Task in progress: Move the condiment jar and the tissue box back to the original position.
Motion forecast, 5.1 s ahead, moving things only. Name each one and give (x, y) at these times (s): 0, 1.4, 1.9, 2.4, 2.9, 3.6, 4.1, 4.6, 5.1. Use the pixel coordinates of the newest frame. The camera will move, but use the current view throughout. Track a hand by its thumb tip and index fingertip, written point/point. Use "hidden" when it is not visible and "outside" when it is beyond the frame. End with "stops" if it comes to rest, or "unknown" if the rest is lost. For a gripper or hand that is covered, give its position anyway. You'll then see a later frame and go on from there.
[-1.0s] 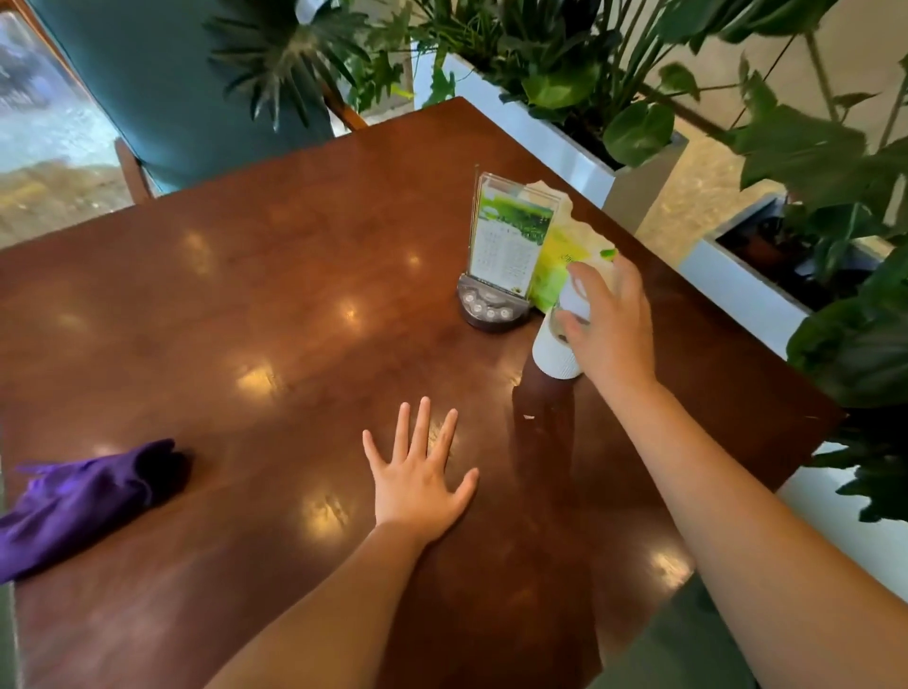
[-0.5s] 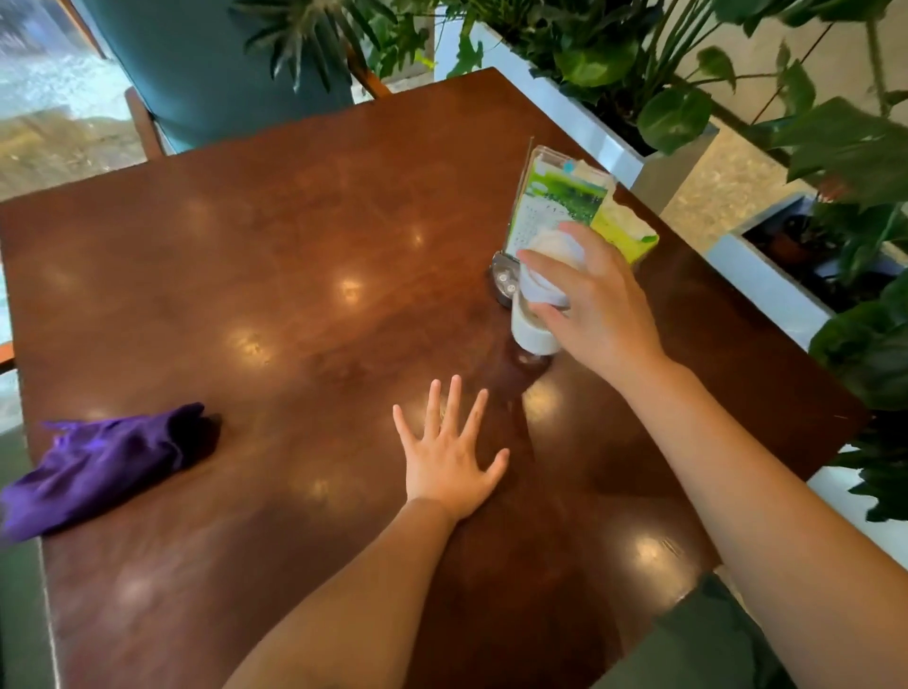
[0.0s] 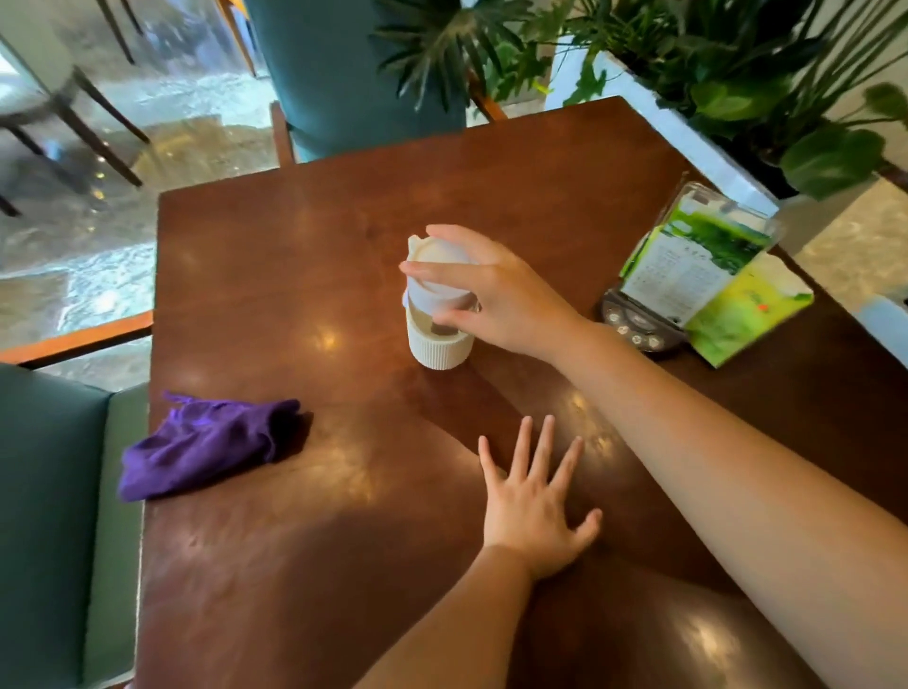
white lidded jar: (440, 304) (414, 329) stops
acrylic menu stand with black base: (684, 273) (673, 278) (619, 284) (523, 297) (507, 300) (502, 294) stops
green tissue pack: (748, 305) (748, 305) (748, 305) (748, 305) (748, 305) (748, 305) (726, 271) (739, 262) (712, 259)
right hand: (441, 313)/(408, 267) (744, 227)/(723, 195) (668, 205)/(633, 207) (558, 218)/(526, 220) (539, 219)/(502, 217) (670, 285)/(713, 204) (717, 320)/(706, 257) (653, 302)/(683, 246) (645, 313)/(662, 265)

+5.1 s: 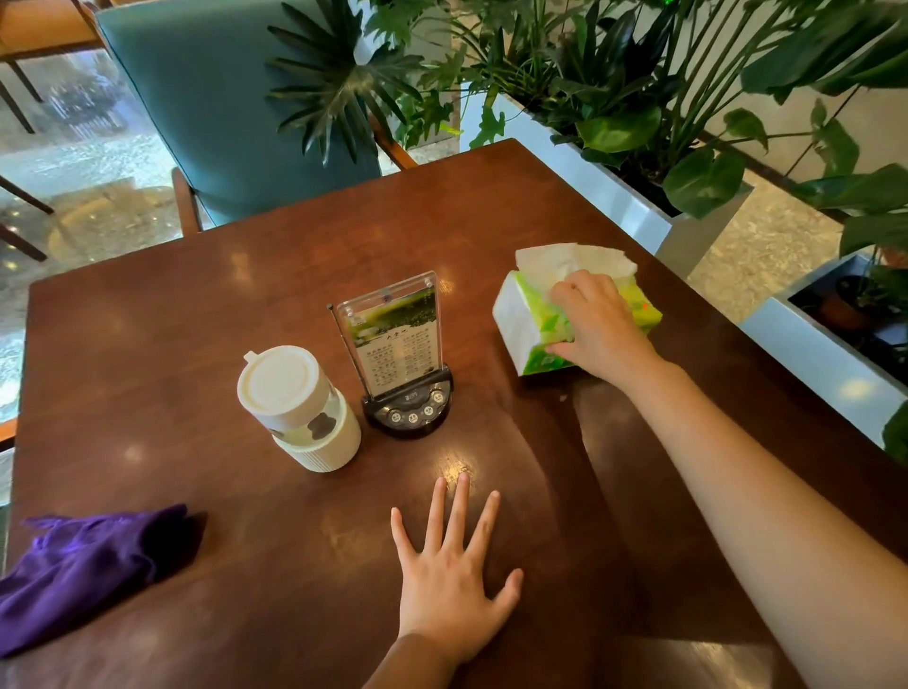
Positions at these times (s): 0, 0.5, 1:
green tissue pack: (572, 313) (529, 343) (514, 338)
right hand: (543, 355)/(551, 307) (524, 391)/(504, 308) (498, 381)/(482, 313)

